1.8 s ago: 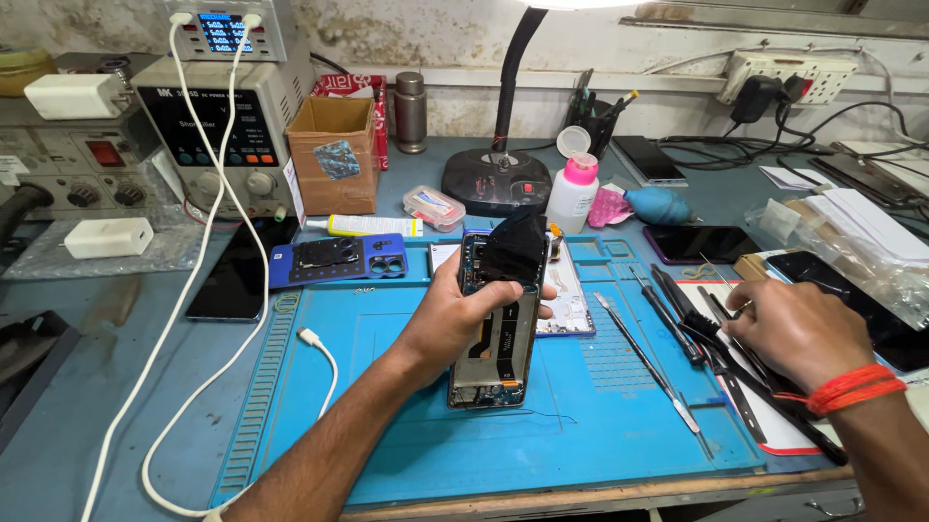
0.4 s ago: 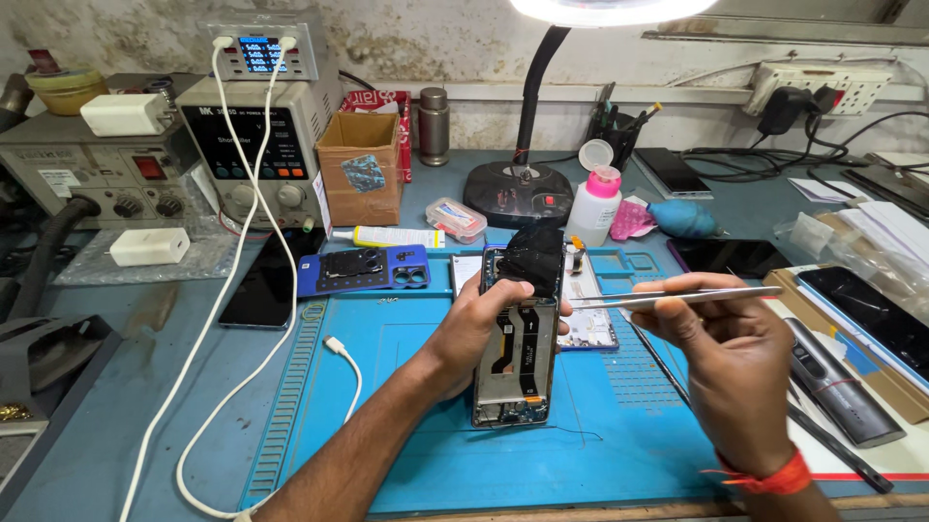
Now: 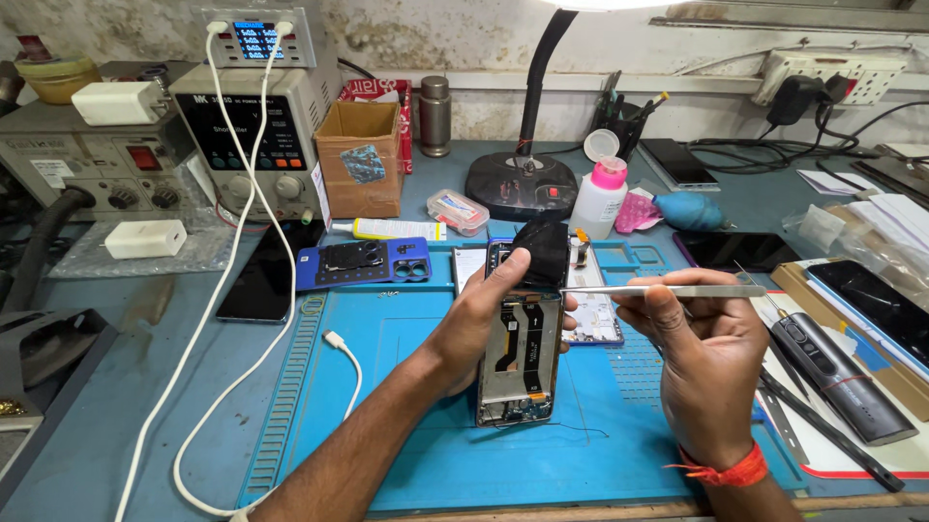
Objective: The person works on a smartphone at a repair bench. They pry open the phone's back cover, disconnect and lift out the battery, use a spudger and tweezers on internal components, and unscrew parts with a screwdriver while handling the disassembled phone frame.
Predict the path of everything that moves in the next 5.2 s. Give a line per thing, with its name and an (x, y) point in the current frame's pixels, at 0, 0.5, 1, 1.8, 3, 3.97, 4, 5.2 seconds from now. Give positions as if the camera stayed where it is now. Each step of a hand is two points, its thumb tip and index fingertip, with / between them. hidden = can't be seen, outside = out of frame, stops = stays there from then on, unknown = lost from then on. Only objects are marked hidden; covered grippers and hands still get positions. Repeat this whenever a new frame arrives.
silver metal tweezers: (665, 291) (661, 285) (657, 287) (642, 294) (656, 278) (649, 279) (649, 280) (634, 293)
left hand: (522, 250)/(565, 272) (500, 234)/(572, 268) (500, 234)/(575, 277) (515, 237)/(573, 283) (517, 247)/(562, 274) (510, 245)/(565, 268) stops
right hand: (661, 290)/(660, 281) (663, 283)/(659, 277) (661, 285)/(656, 281) (653, 288)/(647, 289) (652, 273)/(647, 270) (654, 274)/(646, 271) (656, 274)/(648, 271) (643, 288)/(637, 286)

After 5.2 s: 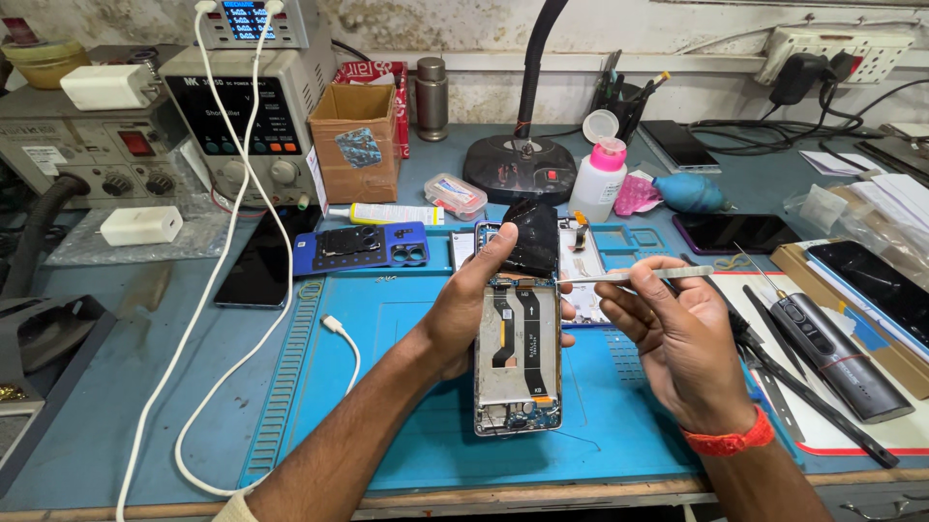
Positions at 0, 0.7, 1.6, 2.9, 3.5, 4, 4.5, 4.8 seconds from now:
silver metal tweezers: (636, 276) (650, 278) (632, 288) (637, 305) (629, 294) (636, 302) (631, 296) (629, 296)
left hand: (506, 224)/(564, 257) (511, 227)/(563, 263) (518, 239)/(547, 224) (523, 236)/(545, 220) stops
right hand: (645, 271)/(639, 269) (644, 278)/(636, 273) (623, 286)/(617, 286) (614, 310)/(624, 294) (609, 295)/(623, 290) (613, 309)/(630, 291) (611, 301)/(627, 285) (608, 299)/(624, 287)

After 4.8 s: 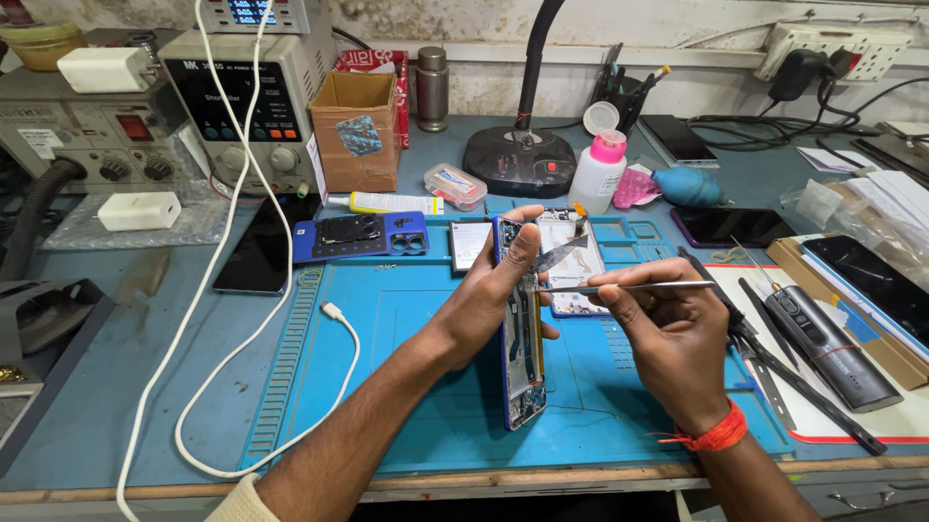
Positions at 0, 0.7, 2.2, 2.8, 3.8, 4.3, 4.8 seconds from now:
silver metal tweezers: (626, 287) (645, 280) (628, 287) (629, 281) (558, 294) (544, 290) (554, 319)
left hand: (527, 230)/(544, 211) (524, 229)/(538, 208) (521, 229)/(544, 210) (527, 235)/(550, 213) (518, 227)/(542, 218) (508, 218)/(544, 213) (501, 221)/(544, 214)
right hand: (606, 290)/(621, 279) (634, 281)/(642, 273) (607, 295)/(629, 278) (618, 279)/(632, 273) (540, 311)/(545, 293) (540, 313)/(539, 290) (542, 340)/(557, 336)

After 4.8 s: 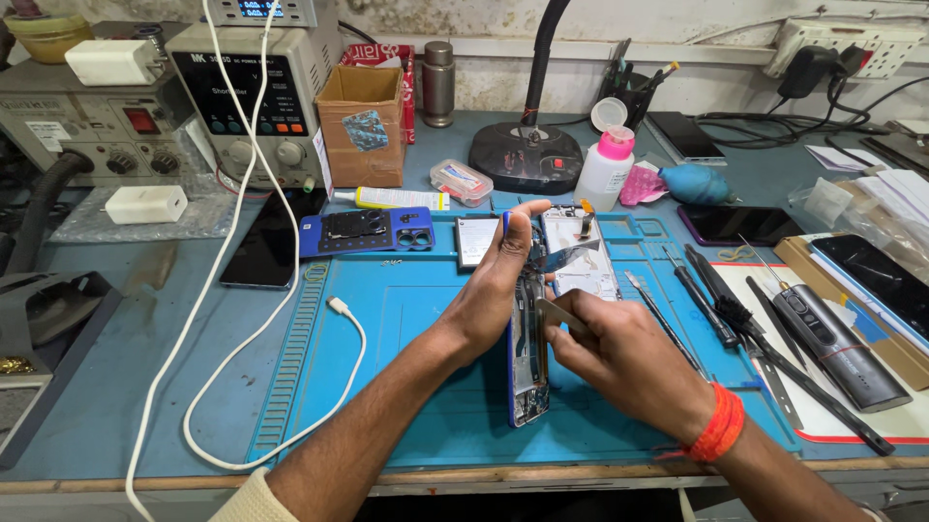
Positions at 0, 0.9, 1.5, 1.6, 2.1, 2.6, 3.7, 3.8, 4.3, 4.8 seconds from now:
opened smartphone frame with black flap: (527, 320) (528, 323) (532, 328) (530, 334) (526, 358) stops
silver metal tweezers: (562, 315) (606, 422) (710, 381) (722, 378) (758, 378) (746, 373) hidden hidden (715, 385) (716, 374)
thin yellow-green tape strip: (543, 348) (561, 404) (624, 414) (632, 409) (663, 396) (654, 390) (616, 392) (615, 389) (612, 378) (631, 387)
left hand: (511, 215)/(553, 209) (508, 210)/(555, 209) (523, 223)/(563, 225) (528, 228)/(562, 238) (507, 277)/(508, 265) (496, 318)/(475, 280) (601, 385)/(610, 385) (595, 382)/(606, 381) (574, 373)/(588, 360) (602, 430)/(625, 432)
right hand: (550, 336)/(565, 332) (579, 440)/(579, 419) (657, 414)/(660, 405) (656, 408)/(656, 401) (692, 399)/(690, 396) (684, 395)/(683, 388) (630, 409)/(637, 389) (632, 409)/(639, 389) (649, 387)/(642, 384) (653, 377)/(642, 376)

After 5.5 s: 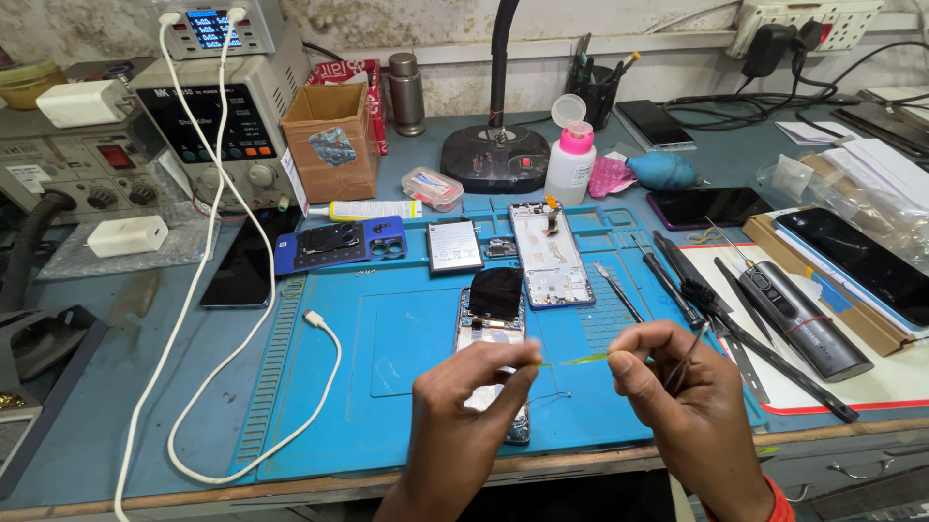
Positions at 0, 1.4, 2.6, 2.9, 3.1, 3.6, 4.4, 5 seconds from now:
silver metal tweezers: (687, 357) (669, 381) (694, 410) (676, 425) (671, 424) (659, 414) stops
thin yellow-green tape strip: (578, 361) (575, 366) (604, 431) (621, 440) (620, 441) (623, 439) (614, 440) (612, 437)
left hand: (533, 372)/(532, 342) (549, 385)/(554, 357) (568, 455)/(558, 449) (590, 444)/(587, 445) (586, 444)/(589, 447) (584, 445)/(592, 442) (569, 446)/(574, 448) (569, 455)/(553, 456)
right hand: (620, 359)/(614, 359) (607, 372)/(609, 365) (636, 417)/(639, 415) (639, 432)/(661, 439) (633, 430)/(653, 431) stops

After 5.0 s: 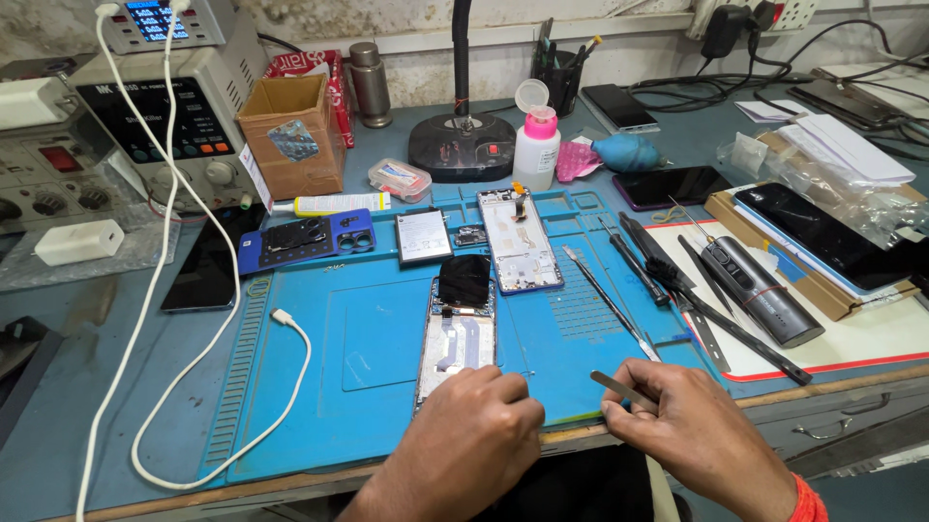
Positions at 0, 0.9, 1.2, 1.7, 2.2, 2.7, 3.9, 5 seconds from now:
opened smartphone frame with black flap: (459, 344) (459, 344) (459, 344) (459, 344) (459, 344) (468, 340) (432, 310) (416, 309)
silver metal tweezers: (626, 391) (629, 388) (630, 387) (631, 389) (621, 313) (543, 314) (545, 288) hidden
left hand: (536, 439)/(521, 441) (519, 471)/(493, 464) (515, 467)/(490, 461) (515, 451)/(512, 431) (434, 366)/(430, 326) (453, 358)/(427, 289) (424, 331)/(428, 277) (375, 294)/(422, 279)
right hand: (596, 407)/(624, 409) (600, 406)/(622, 390) (604, 408)/(621, 386) (611, 408)/(618, 390) (597, 327)/(612, 345) (525, 328)/(513, 320) (519, 301)/(519, 294) (433, 292)/(417, 274)

